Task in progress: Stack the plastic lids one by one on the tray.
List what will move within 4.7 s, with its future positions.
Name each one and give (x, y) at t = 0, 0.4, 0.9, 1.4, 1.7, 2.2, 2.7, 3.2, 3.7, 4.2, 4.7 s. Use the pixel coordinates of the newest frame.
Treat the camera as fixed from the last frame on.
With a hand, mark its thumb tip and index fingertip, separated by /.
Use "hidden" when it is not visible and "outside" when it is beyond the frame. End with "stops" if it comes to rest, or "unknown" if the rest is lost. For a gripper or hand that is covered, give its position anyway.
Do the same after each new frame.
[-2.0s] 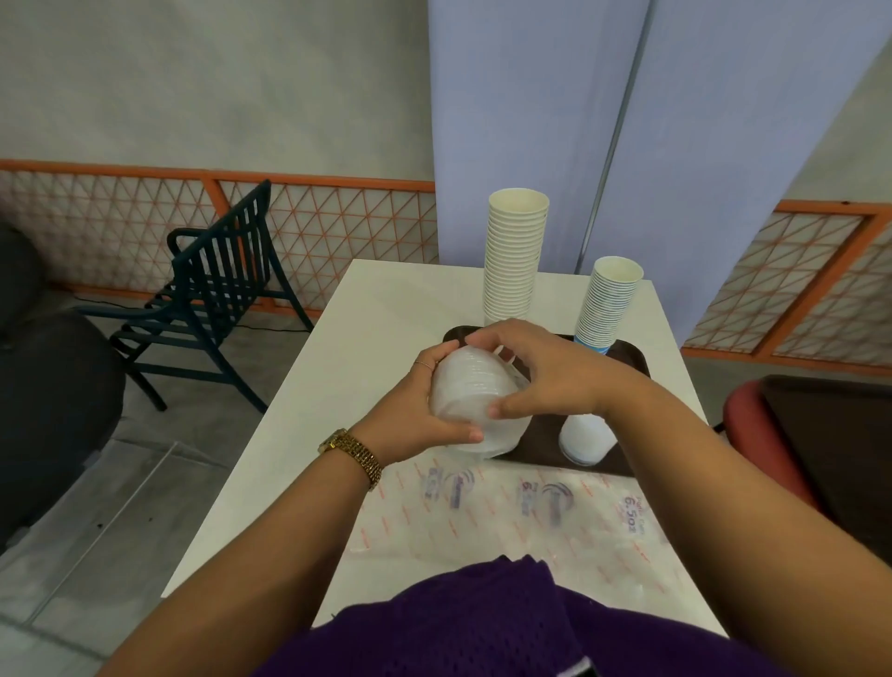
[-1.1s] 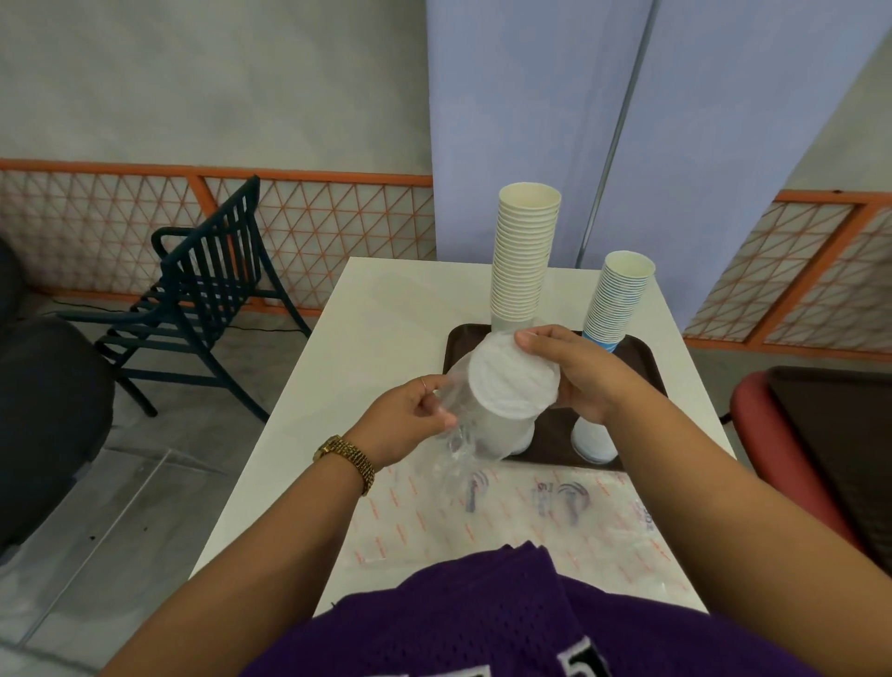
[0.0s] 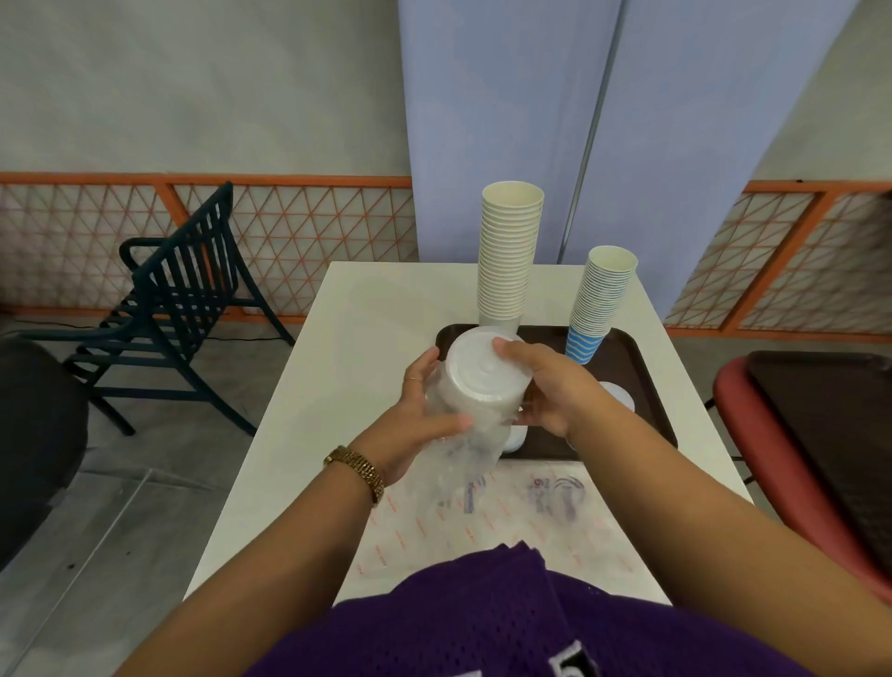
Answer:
stack of translucent plastic lids: (485, 374) (460, 375) (425, 367) (413, 384) (420, 384) (414, 387) (412, 393) (415, 391) (416, 393) (423, 393) (411, 383)
clear plastic sleeve: (461, 447) (451, 462) (429, 441) (413, 454) (421, 458) (433, 452) (432, 451) (431, 445) (439, 451) (440, 451) (429, 439)
translucent plastic lid: hidden hidden hidden (409, 343) (435, 335) (498, 407) (494, 419) (489, 414) (489, 414) (489, 414) hidden
translucent plastic lid: hidden hidden hidden hidden hidden hidden hidden hidden hidden (410, 339) (487, 389)
left hand: (476, 423)/(446, 354) (481, 431)/(429, 333) (454, 401)/(407, 335) (440, 417)/(400, 348) (440, 423)/(399, 356) (438, 423)/(386, 356) (435, 426)/(383, 364) (439, 426)/(387, 362) (452, 425)/(406, 361) (450, 426)/(402, 363) (435, 415)/(383, 352)
right hand: (495, 346)/(492, 353) (469, 345)/(464, 361) (408, 351)/(431, 295) (400, 365)/(406, 325) (435, 323)/(441, 328) (506, 386)/(511, 388) (512, 398)/(515, 396) (455, 350)/(459, 334) (423, 429)/(390, 346) (434, 359)/(415, 341) (502, 382)/(508, 379)

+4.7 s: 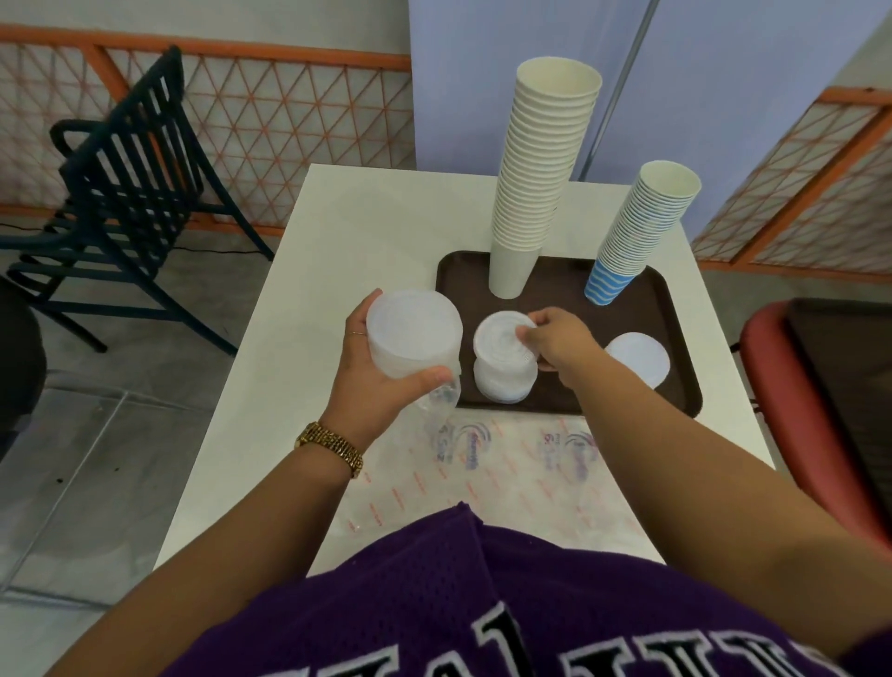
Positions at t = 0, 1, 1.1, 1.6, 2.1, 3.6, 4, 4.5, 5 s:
clear plastic sleeve: (435, 402) (433, 403) (432, 402) (441, 417) (437, 417) (430, 408) (434, 408) (435, 402) (443, 424)
translucent plastic lid: (505, 341) (496, 368) (502, 373) (502, 373) (502, 373) hidden hidden hidden hidden
translucent plastic lid: hidden hidden hidden hidden (414, 299) (505, 364) (498, 371) (507, 370) (507, 370)
left hand: (443, 374)/(379, 294) (443, 374)/(379, 297) (441, 373)/(377, 295) (465, 372)/(405, 291) (454, 379)/(404, 300) (439, 379)/(377, 302) (442, 382)/(379, 302) (445, 375)/(379, 298) (464, 379)/(405, 293)
right hand: (518, 327)/(524, 323) (484, 396)/(482, 338) (480, 367)/(486, 318) (414, 370)/(394, 290) (431, 310)/(410, 292) (535, 362)/(525, 330) (499, 402)/(473, 341) (455, 299)/(459, 260) (427, 374)/(401, 295)

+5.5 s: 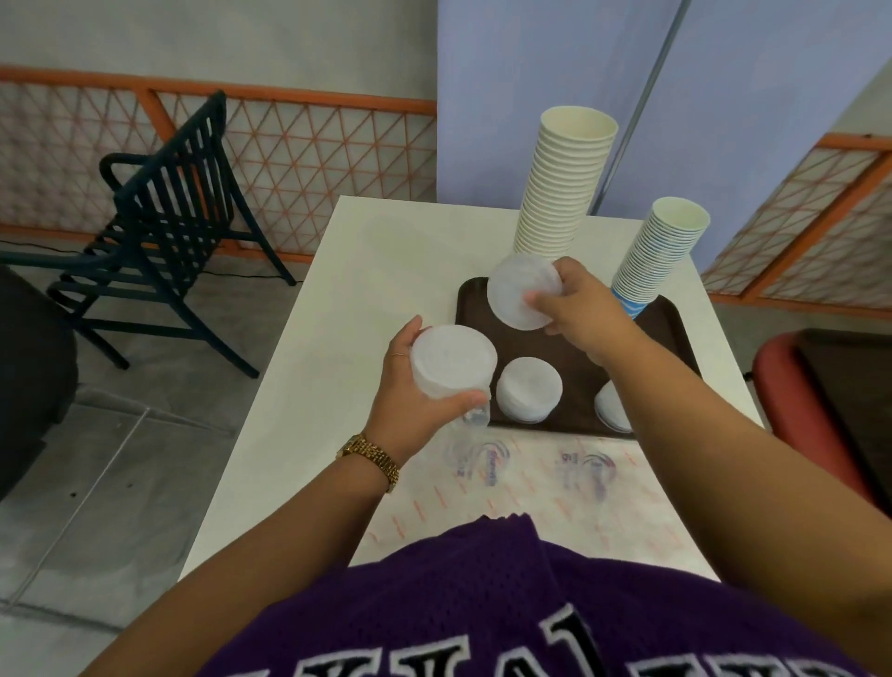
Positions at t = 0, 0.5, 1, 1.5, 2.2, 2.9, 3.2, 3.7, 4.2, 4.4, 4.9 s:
stack of translucent plastic lids: (453, 362) (443, 366) (441, 365) (438, 363) (456, 349) (462, 351) (461, 350) (453, 347) (455, 350) (451, 351) (470, 339)
clear plastic sleeve: (470, 426) (458, 426) (457, 426) (455, 423) (471, 423) (468, 425) (469, 422) (465, 419) (467, 421) (468, 419) (488, 405)
translucent plastic lid: (524, 292) (536, 380) (527, 383) (518, 391) (533, 382) (533, 382) (533, 382) hidden hidden hidden hidden
translucent plastic lid: hidden hidden hidden hidden hidden (457, 305) (487, 263) (539, 362) (533, 372) (531, 373) (541, 377)
left hand: (483, 398)/(421, 318) (470, 397)/(410, 324) (469, 396)/(411, 324) (466, 393)/(407, 322) (491, 395)/(425, 300) (489, 385)/(429, 298) (488, 386)/(427, 303) (480, 381)/(418, 304) (478, 380)/(419, 307) (476, 381)/(416, 308) (502, 388)/(432, 290)
right hand: (526, 291)/(535, 280) (539, 359)/(548, 358) (511, 366)/(531, 336) (515, 417)/(498, 365) (450, 368)/(441, 332) (469, 309)/(470, 309) (509, 262)/(502, 253) (547, 347)/(549, 345) (507, 392)/(515, 343) (507, 395)/(515, 343) (480, 320)/(468, 325)

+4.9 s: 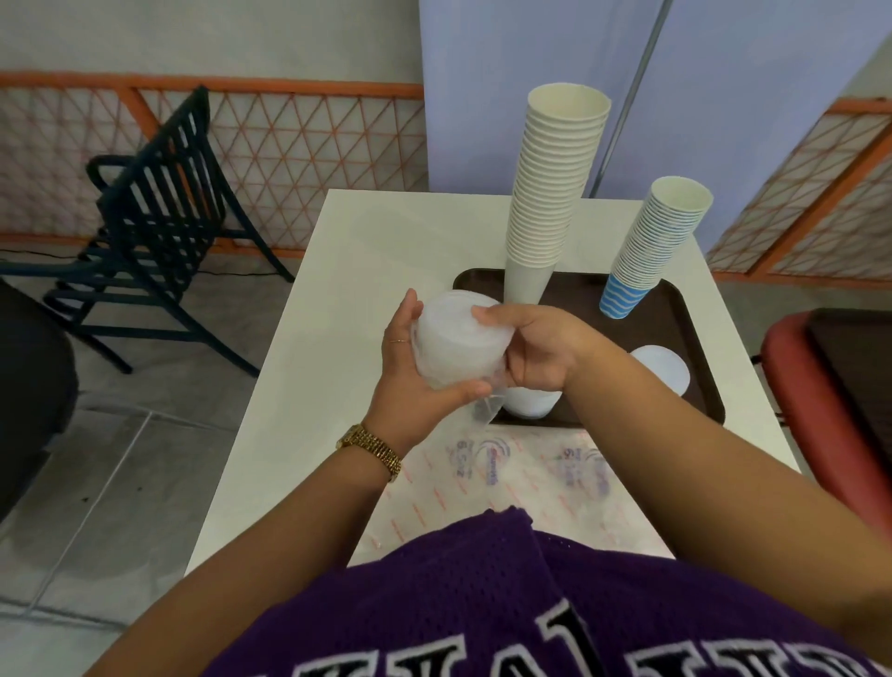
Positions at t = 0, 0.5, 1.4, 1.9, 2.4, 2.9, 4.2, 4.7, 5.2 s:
stack of translucent plastic lids: (460, 339) (464, 335) (446, 338) (443, 350) (429, 350) (430, 353) stops
clear plastic sleeve: (479, 409) (489, 407) (487, 432) (480, 439) (475, 436) (475, 438) (475, 447) (471, 440) (470, 439)
translucent plastic lid: hidden hidden hidden (473, 288) (533, 361) (522, 372) (520, 391) hidden hidden
translucent plastic lid: hidden hidden hidden hidden hidden hidden (435, 323) (532, 349) (529, 365)
left hand: (494, 390)/(417, 290) (493, 365)/(403, 285) (492, 375)/(434, 303) (476, 384)/(416, 316) (460, 379)/(399, 316) (460, 379)/(400, 316) (475, 389)/(415, 319) (462, 385)/(399, 318) (462, 385)/(400, 319)
right hand: (469, 319)/(459, 323) (474, 317)/(473, 317) (432, 370)/(419, 288) (487, 285)/(485, 269) (542, 335)/(540, 334) (506, 393)/(506, 335) (438, 337)/(437, 318) (545, 322)/(544, 326) (524, 349)/(531, 326)

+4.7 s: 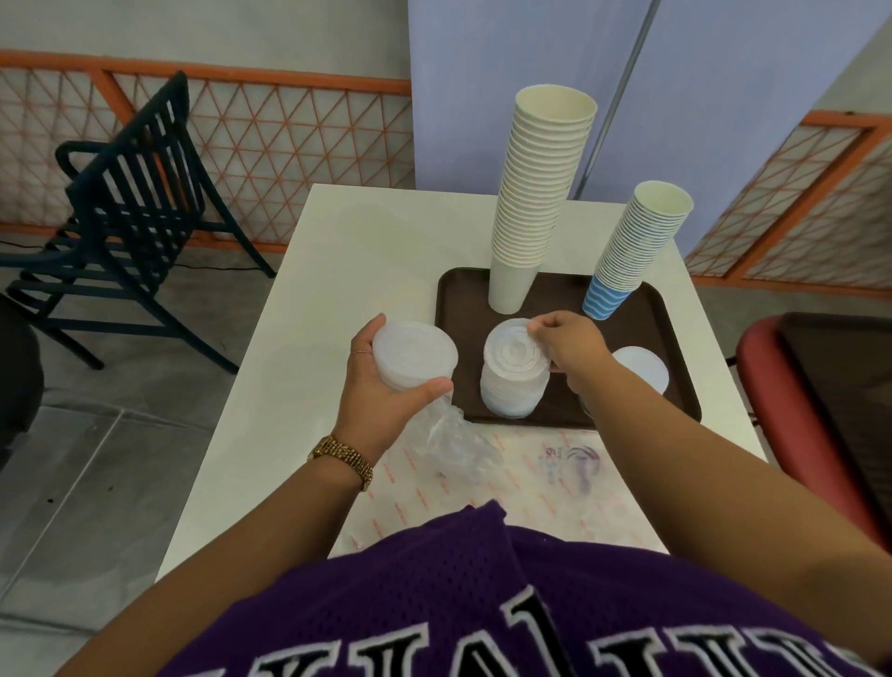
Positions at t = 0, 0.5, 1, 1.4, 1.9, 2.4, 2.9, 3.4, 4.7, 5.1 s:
translucent plastic lid: (517, 349) (513, 364) (504, 388) (504, 388) (504, 388) (504, 388) hidden hidden hidden hidden
translucent plastic lid: hidden hidden hidden hidden hidden (440, 316) (521, 339) (513, 365) (507, 392) (507, 392)
left hand: (447, 384)/(384, 317) (447, 384)/(384, 318) (454, 381)/(390, 312) (460, 381)/(398, 306) (460, 384)/(404, 310) (465, 387)/(404, 320) (444, 377)/(382, 318) (442, 376)/(381, 316) (457, 375)/(380, 293) (459, 376)/(385, 300)
right hand: (530, 322)/(528, 326) (509, 348)/(516, 326) (476, 309)/(475, 289) (406, 372)/(405, 328) (411, 377)/(409, 323) (441, 336)/(444, 300) (533, 317)/(532, 315) (496, 363)/(515, 322) (407, 362)/(410, 324) (449, 321)/(432, 289)

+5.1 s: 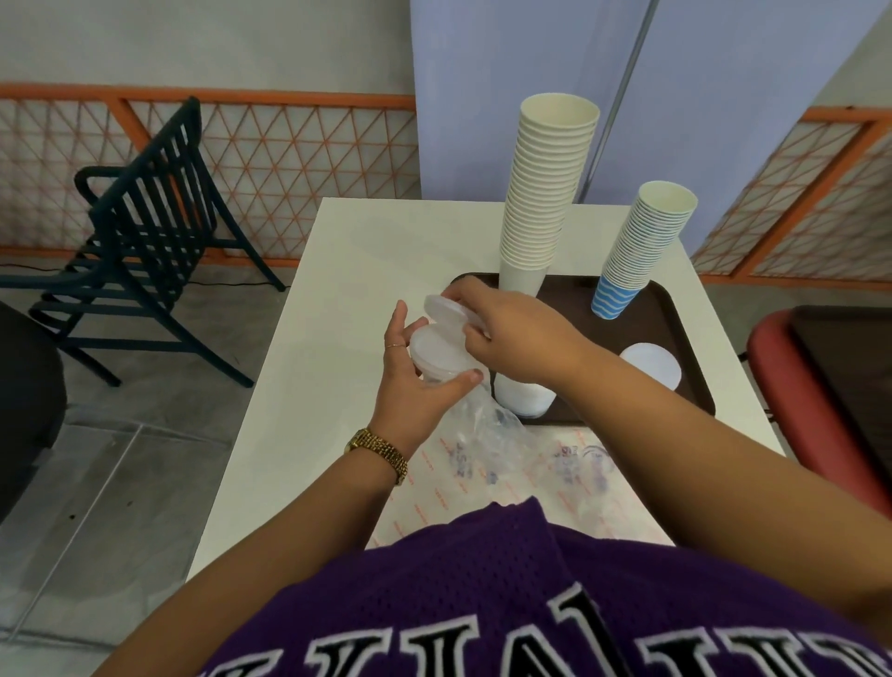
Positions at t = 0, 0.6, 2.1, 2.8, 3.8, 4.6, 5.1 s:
translucent plastic lid: (454, 314) (540, 353) (533, 353) hidden hidden hidden hidden
translucent plastic lid: hidden hidden (444, 352) (535, 337) (523, 366) (538, 365) hidden
translucent plastic lid: hidden hidden hidden (439, 364) (444, 363) (504, 313) (531, 354)
left hand: (475, 375)/(401, 305) (464, 370)/(393, 303) (476, 389)/(404, 308) (462, 388)/(403, 323) (467, 387)/(406, 320) (473, 385)/(428, 320) (468, 382)/(426, 323)
right hand: (464, 322)/(447, 292) (546, 332)/(548, 321) (432, 365)/(428, 336) (549, 322)/(547, 314) (514, 396)/(509, 331) (522, 311)/(516, 303) (531, 384)/(534, 343)

